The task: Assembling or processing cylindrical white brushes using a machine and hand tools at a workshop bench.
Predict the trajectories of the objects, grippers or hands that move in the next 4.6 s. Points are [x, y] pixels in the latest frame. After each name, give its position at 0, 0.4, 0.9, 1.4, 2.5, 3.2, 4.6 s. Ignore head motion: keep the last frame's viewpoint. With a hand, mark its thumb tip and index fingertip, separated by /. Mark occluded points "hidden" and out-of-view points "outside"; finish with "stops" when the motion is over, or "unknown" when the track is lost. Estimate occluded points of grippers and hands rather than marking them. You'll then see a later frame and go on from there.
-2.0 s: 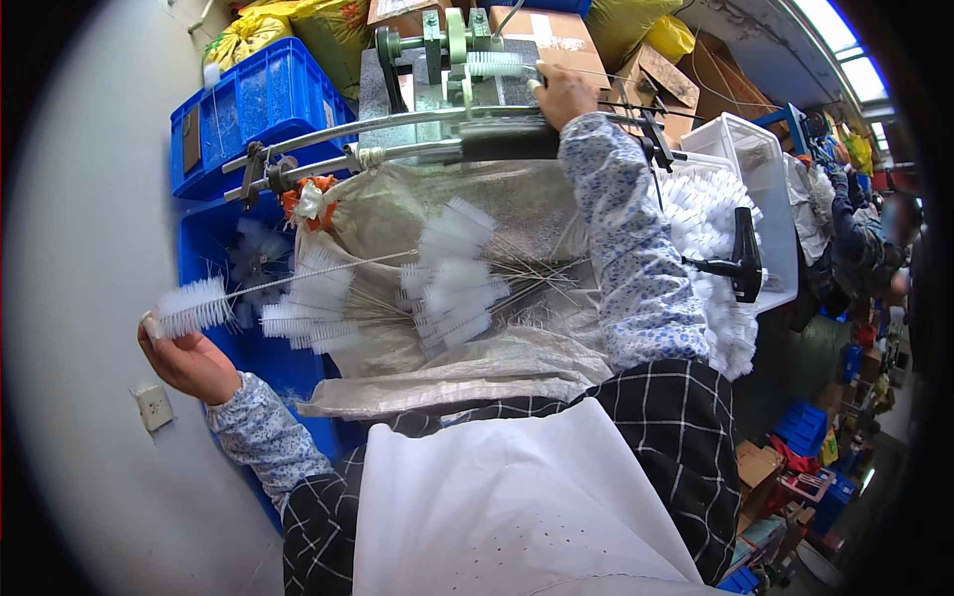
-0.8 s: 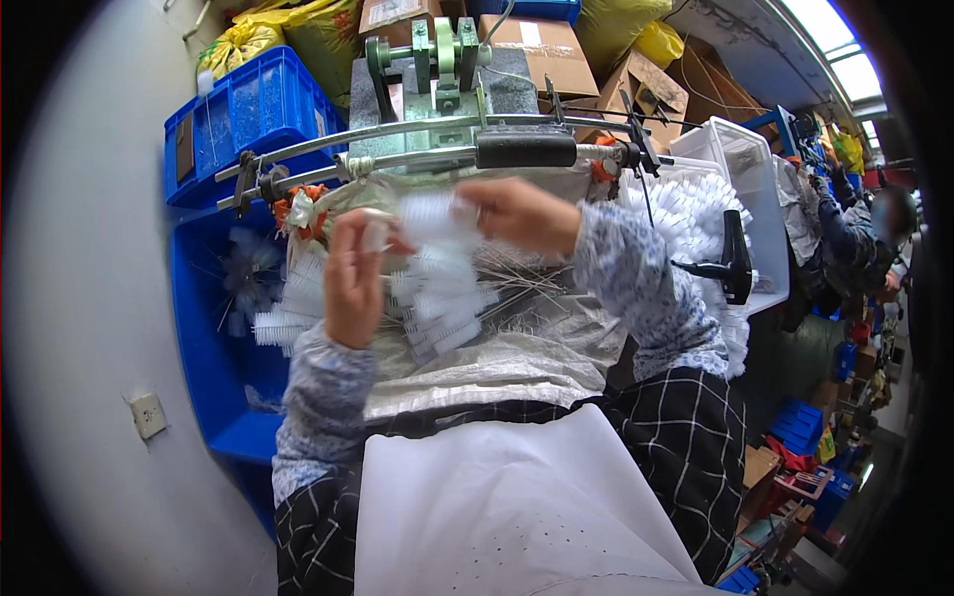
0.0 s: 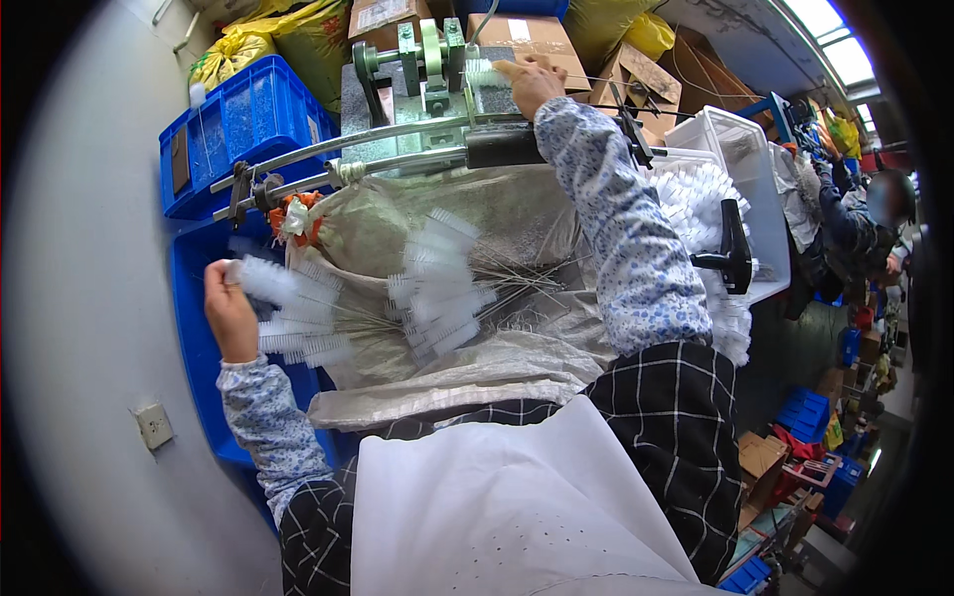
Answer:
white bottle brush: [486, 72] [482, 73] [402, 79] [467, 74] [488, 70] [474, 196] [455, 280]
white bottle brush: [267, 280] [178, 313] [177, 303] [186, 305] [217, 266] [391, 213] [486, 73]
sliding carriage with black grip: [514, 148] [505, 147] [414, 158] [488, 148] [514, 140] [508, 144] [508, 150]
left hand: [229, 270]/[232, 267] [133, 327]/[129, 310] [129, 322]/[125, 305] [142, 320]/[139, 302] [171, 282]/[170, 265] [335, 222]/[341, 212] [205, 329]/[206, 324]
right hand: [521, 79]/[499, 64] [525, 93]/[531, 73] [452, 90]/[452, 87] [513, 92]/[514, 79] [540, 79]/[537, 68] [539, 178]/[518, 166] [519, 87]/[518, 63]

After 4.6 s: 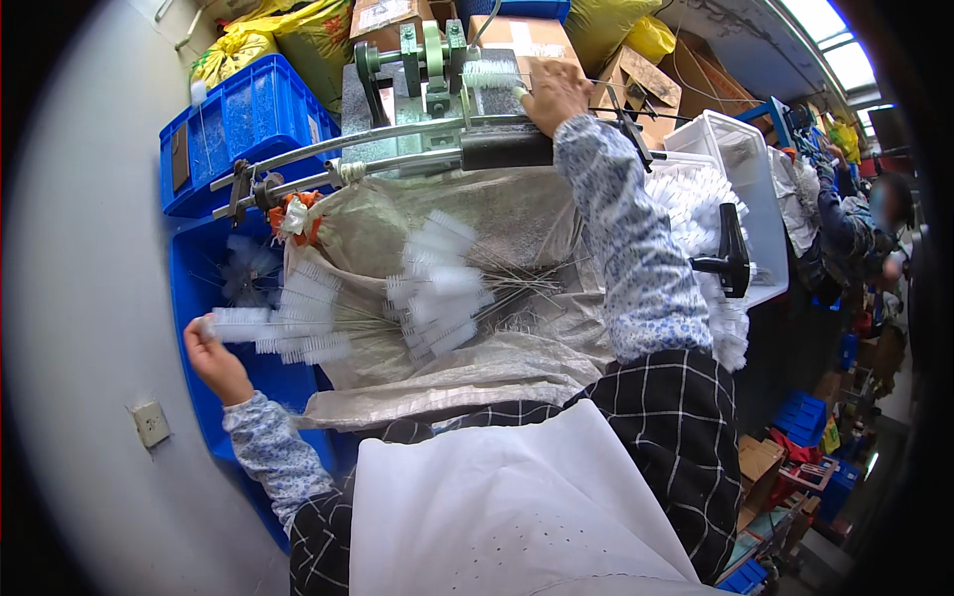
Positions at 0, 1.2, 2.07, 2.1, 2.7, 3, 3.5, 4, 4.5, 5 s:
white bottle brush: [490, 73] [463, 73] [507, 65] [519, 60] hidden hidden hidden hidden hidden hidden
white bottle brush: [241, 325] [189, 308] [323, 241] [327, 239] [482, 89] [493, 74] [489, 71] [481, 71] [400, 80] [495, 70]
white bottle brush: hidden hidden hidden hidden hidden [308, 306] [241, 286] [172, 307] [178, 299] [192, 270]
sliding carriage with black grip: [511, 150] [479, 148] [518, 147] [518, 147] [518, 147] [518, 147] [518, 147] [503, 148] [410, 160] [519, 145]
left hand: [202, 324]/[203, 318] [143, 323]/[142, 306] [261, 230]/[271, 215] [265, 227]/[275, 212] [301, 252]/[295, 241] [279, 294]/[276, 295] [201, 290]/[198, 275] [131, 333]/[123, 314] [134, 326]/[125, 303] [145, 300]/[141, 280]
right hand: [524, 87]/[524, 64] [508, 93]/[512, 78] [579, 74]/[567, 68] [589, 76]/[578, 70] [513, 113]/[497, 104] [520, 84]/[510, 71] [524, 79]/[498, 66] [523, 93]/[531, 74] [447, 95]/[452, 81] [540, 78]/[542, 65]

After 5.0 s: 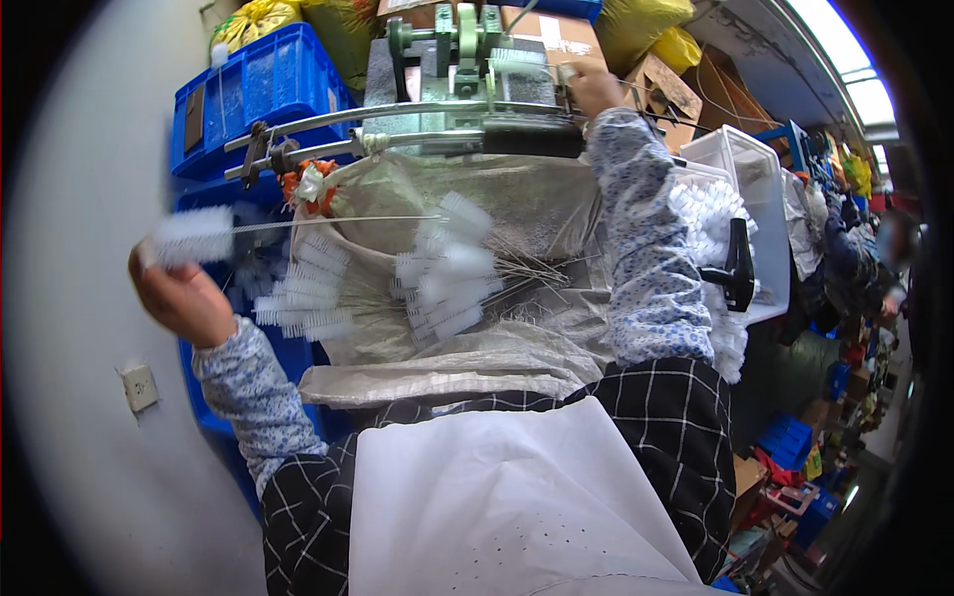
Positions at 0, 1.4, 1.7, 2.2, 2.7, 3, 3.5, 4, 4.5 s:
white bottle brush: [194, 237] [501, 67] [501, 62] [484, 60] [436, 61] [498, 61] [555, 62] [462, 188] [462, 188]
white bottle brush: hidden [307, 306] [283, 287] [174, 284] [173, 277] [156, 291] [361, 189] [515, 80] [503, 68]
sliding carriage with black grip: [534, 137] [524, 139] [524, 139] [497, 140] [440, 141] [515, 138] [532, 138] stops
left hand: [142, 266]/[140, 245] [278, 306]/[273, 301] [253, 280]/[253, 279] [127, 294]/[126, 276] [122, 294]/[118, 277] [117, 306]/[116, 289] [290, 183]/[297, 165] [313, 256]/[311, 247] [293, 329]/[287, 327]
right hand: [560, 73]/[562, 61] [523, 76]/[513, 61] [528, 70]/[510, 55] [524, 85]/[533, 66] [481, 79]/[482, 72] [541, 83]/[544, 68] [623, 96]/[608, 86] [534, 105]/[517, 88] [525, 77]/[514, 64]

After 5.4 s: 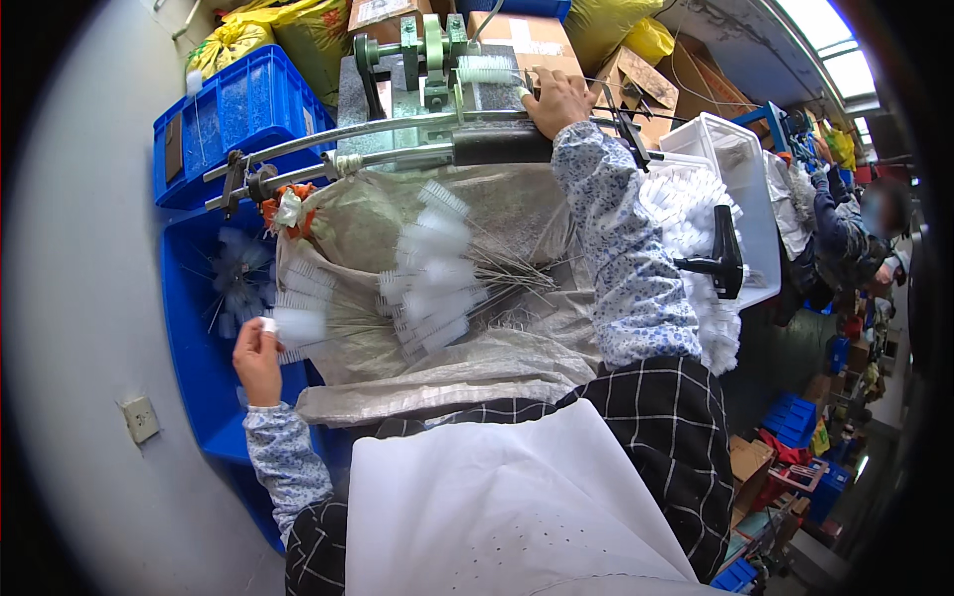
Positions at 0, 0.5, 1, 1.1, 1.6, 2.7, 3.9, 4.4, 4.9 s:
white bottle brush: [486, 69] [440, 71] [447, 71] [468, 69] [512, 58] [462, 202] stops
white bottle brush: [298, 326] [166, 361] [179, 334] [177, 326] [328, 222] [477, 75] [469, 70] [403, 74] [499, 69]
white bottle brush: hidden hidden hidden hidden hidden [274, 342] [174, 345] [172, 335] [205, 281]
sliding carriage with black grip: [504, 148] [447, 150] [458, 148] [480, 148] [505, 145] [505, 145] [484, 148] [410, 155] [517, 144]
left hand: [272, 328]/[272, 324] [130, 394]/[122, 374] [139, 362]/[131, 340] [138, 354]/[131, 331] [258, 232]/[266, 210] [247, 339]/[252, 344] [139, 368]/[128, 358] [131, 360]/[122, 349] [159, 307]/[155, 292]
right hand: [528, 94]/[535, 70] [477, 89]/[481, 72] [490, 91]/[494, 76] [509, 90]/[512, 77] [587, 78]/[576, 73] [495, 83]/[487, 69] [512, 92]/[519, 72] [448, 89]/[452, 77] [547, 80]/[547, 71]

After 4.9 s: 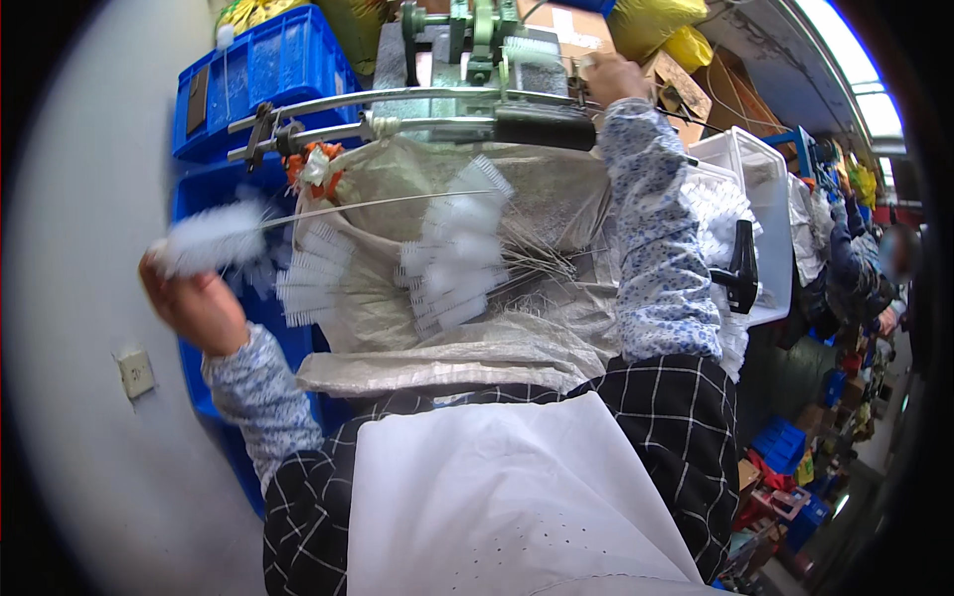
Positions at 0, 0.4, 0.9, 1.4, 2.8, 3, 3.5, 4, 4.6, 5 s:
white bottle brush: [215, 238] [397, 188] [523, 148] [517, 59] [459, 46] [438, 47] [525, 50] [550, 69] hidden hidden
white bottle brush: hidden hidden hidden hidden [303, 232] [276, 221] [191, 214] [407, 168] [526, 58] [520, 56]
sliding carriage with black grip: [546, 127] [541, 126] [541, 126] [541, 126] [462, 124] [442, 128] [542, 125] stops
left hand: [164, 263]/[161, 248] [328, 169]/[329, 156] [509, 152]/[493, 144] [497, 260]/[474, 236] [273, 219]/[273, 217] [242, 209]/[244, 199] [147, 247]/[140, 229] [354, 153]/[358, 146] [280, 272]/[270, 262] [264, 291]/[257, 295]
right hand: [579, 67]/[579, 58] [605, 69]/[595, 59] [540, 143]/[523, 133] [538, 68]/[527, 52] [501, 69]/[507, 56] [487, 71]/[493, 58] [579, 57]/[582, 50] [630, 103]/[616, 95] [556, 71]/[545, 59] [545, 68]/[535, 55]

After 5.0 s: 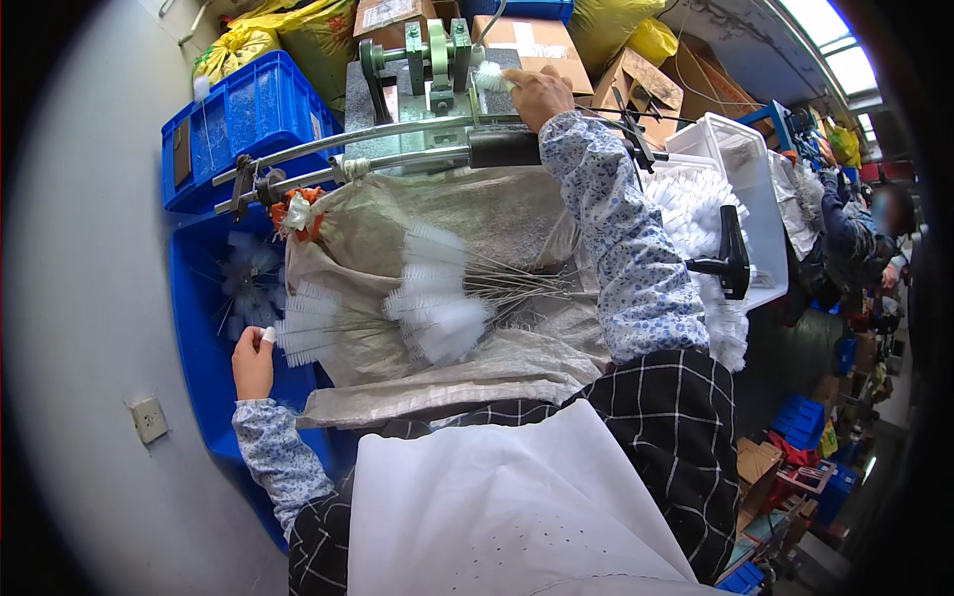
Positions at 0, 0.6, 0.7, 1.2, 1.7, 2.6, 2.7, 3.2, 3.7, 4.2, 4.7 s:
white bottle brush: [490, 76] [487, 76] [491, 77] [494, 72] [437, 76] [487, 72] [492, 72] [469, 131] [440, 218] stops
white bottle brush: [301, 334] [236, 320] [211, 327] [183, 319] [171, 327] [205, 296] [209, 290] [414, 224] [487, 78] stops
white bottle brush: hidden hidden hidden hidden hidden hidden hidden hidden [308, 345] [317, 348] [276, 336]
sliding carriage with black grip: [519, 148] [519, 148] [519, 148] [515, 146] [446, 151] [507, 147] stops
left hand: [265, 329]/[259, 334] [197, 327]/[194, 312] [170, 339]/[166, 322] [143, 340]/[138, 321] [133, 350]/[125, 332] [158, 316]/[152, 294] [159, 310]/[155, 288] [347, 241]/[342, 224] [277, 325]/[276, 322] [290, 349]/[289, 356] [241, 337]/[243, 336]
right hand: [512, 86]/[501, 75] [512, 86]/[499, 74] [513, 85]/[499, 73] [536, 93]/[541, 70] [475, 93]/[480, 78] [550, 79]/[546, 70] [563, 81]/[551, 74] [447, 218]/[430, 208] [513, 87]/[503, 73] [508, 83]/[503, 69] [515, 78]/[492, 64]

